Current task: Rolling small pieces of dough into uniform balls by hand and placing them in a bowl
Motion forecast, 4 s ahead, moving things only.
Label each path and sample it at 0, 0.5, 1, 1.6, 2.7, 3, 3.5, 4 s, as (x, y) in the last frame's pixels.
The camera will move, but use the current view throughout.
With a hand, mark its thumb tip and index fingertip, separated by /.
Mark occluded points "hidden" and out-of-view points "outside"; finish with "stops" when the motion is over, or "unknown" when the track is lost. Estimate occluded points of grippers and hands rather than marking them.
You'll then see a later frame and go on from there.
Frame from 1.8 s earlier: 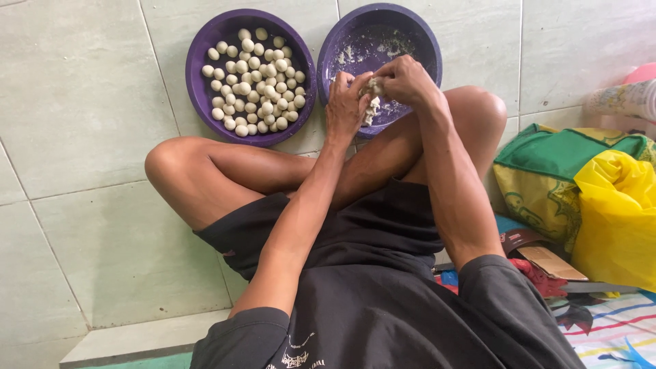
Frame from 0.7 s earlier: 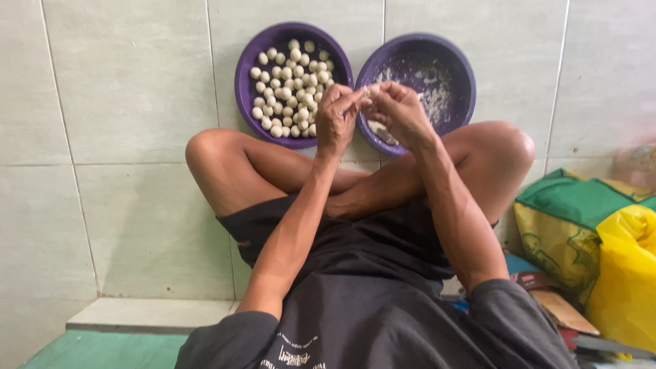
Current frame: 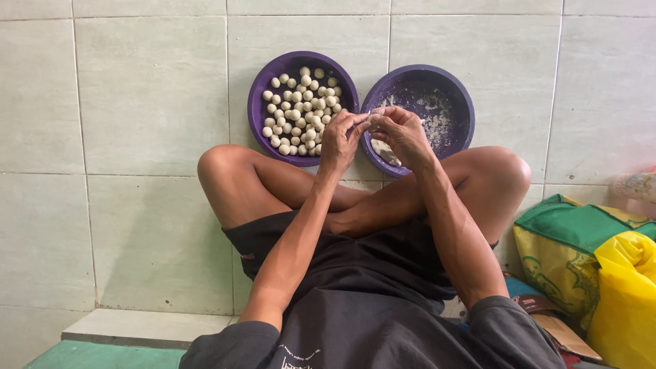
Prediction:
small piece of pale dough: (372, 120) (373, 120) (373, 121) (374, 121) (386, 115) (388, 105) hidden hidden
left hand: (370, 123)/(370, 114) (369, 123)/(368, 118) (368, 121)/(366, 118) (370, 121)/(368, 117) (362, 120)/(360, 122) (382, 139)/(386, 136) (368, 105)/(360, 79) (343, 118)/(343, 81)
right hand: (372, 117)/(374, 113) (372, 116)/(373, 115) (372, 114)/(372, 112) (373, 114)/(373, 112) (385, 115)/(384, 114) (392, 101)/(386, 102) (351, 118)/(348, 88) (389, 111)/(366, 86)

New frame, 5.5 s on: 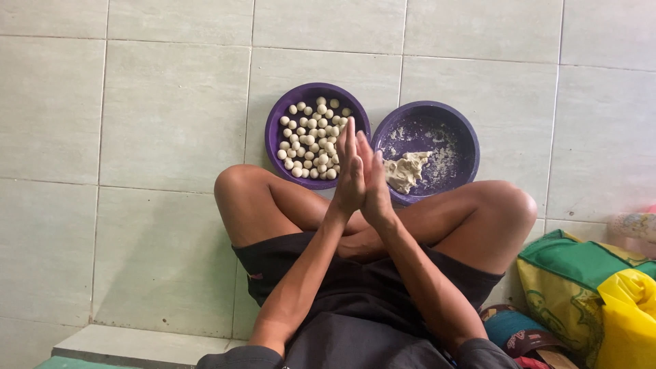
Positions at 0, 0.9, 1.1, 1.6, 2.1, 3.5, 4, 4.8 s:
left hand: (358, 157)/(353, 119) (363, 150)/(356, 116) (371, 166)/(364, 131) (359, 155)/(355, 118) (379, 173)/(373, 136) (388, 164)/(382, 130) (382, 171)/(377, 133) (374, 156)/(369, 124)

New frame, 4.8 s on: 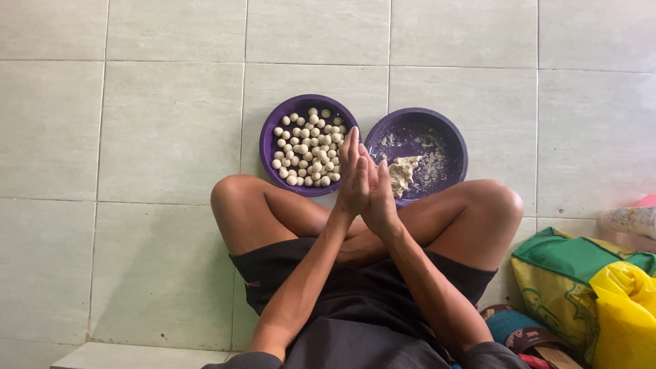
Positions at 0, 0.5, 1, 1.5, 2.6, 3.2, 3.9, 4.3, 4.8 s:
left hand: (363, 158)/(357, 128) (373, 171)/(366, 139) (338, 147)/(325, 123) (337, 151)/(336, 130) (357, 151)/(346, 125) (348, 150)/(336, 124) unknown

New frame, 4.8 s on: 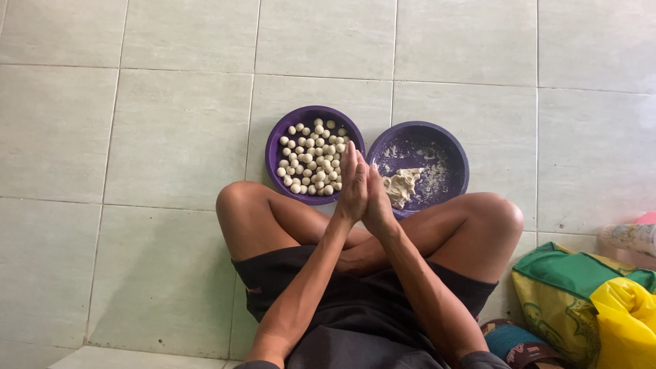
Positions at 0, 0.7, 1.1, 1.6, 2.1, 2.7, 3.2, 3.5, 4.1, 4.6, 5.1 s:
left hand: (367, 155)/(358, 128) (375, 157)/(365, 128) (376, 158)/(366, 129) (376, 157)/(366, 128) (377, 159)/(366, 129) (378, 158)/(366, 128) (377, 158)/(365, 128) (377, 157)/(365, 127) (378, 158)/(365, 127) (378, 159)/(365, 128) (393, 166)/(382, 134)
right hand: (376, 167)/(359, 151) (381, 165)/(363, 148) (381, 163)/(362, 144) (381, 162)/(362, 143) (382, 163)/(363, 144) (383, 162)/(363, 143) (382, 163)/(364, 145) (382, 163)/(364, 145) (382, 163)/(363, 144) (383, 163)/(364, 145) (396, 165)/(379, 147)

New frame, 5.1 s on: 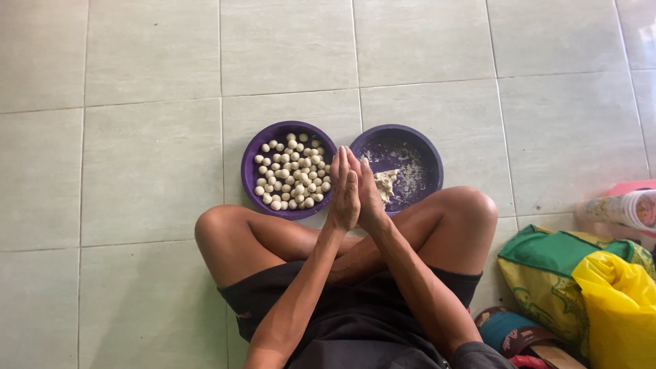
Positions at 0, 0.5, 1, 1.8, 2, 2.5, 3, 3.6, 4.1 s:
left hand: (360, 165)/(346, 135) (371, 171)/(362, 140) (378, 177)/(372, 145) (387, 175)/(384, 142) (394, 164)/(393, 133) (415, 153)/(414, 123) (416, 155)/(414, 124) (409, 163)/(405, 132) (418, 167)/(415, 136)
right hand: (364, 163)/(346, 148) (368, 166)/(351, 152) (372, 168)/(355, 154) (392, 162)/(380, 146) (405, 162)/(391, 144) (419, 165)/(403, 148) (415, 164)/(403, 148) (422, 165)/(405, 149) (413, 172)/(401, 156)

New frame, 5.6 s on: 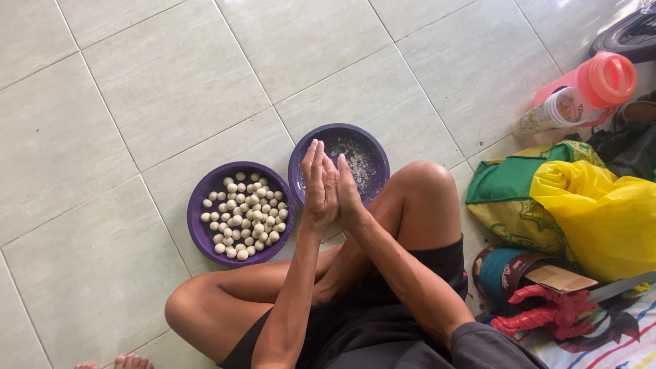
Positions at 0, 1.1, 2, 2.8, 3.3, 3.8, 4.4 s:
left hand: (334, 170)/(323, 141) (329, 170)/(318, 139) (320, 175)/(309, 149) unknown
right hand: (338, 166)/(323, 160) (335, 164)/(326, 173) (333, 177)/(336, 187) (334, 174)/(314, 168) (341, 166)/(316, 159) (334, 176)/(318, 169) (332, 173)/(318, 162)

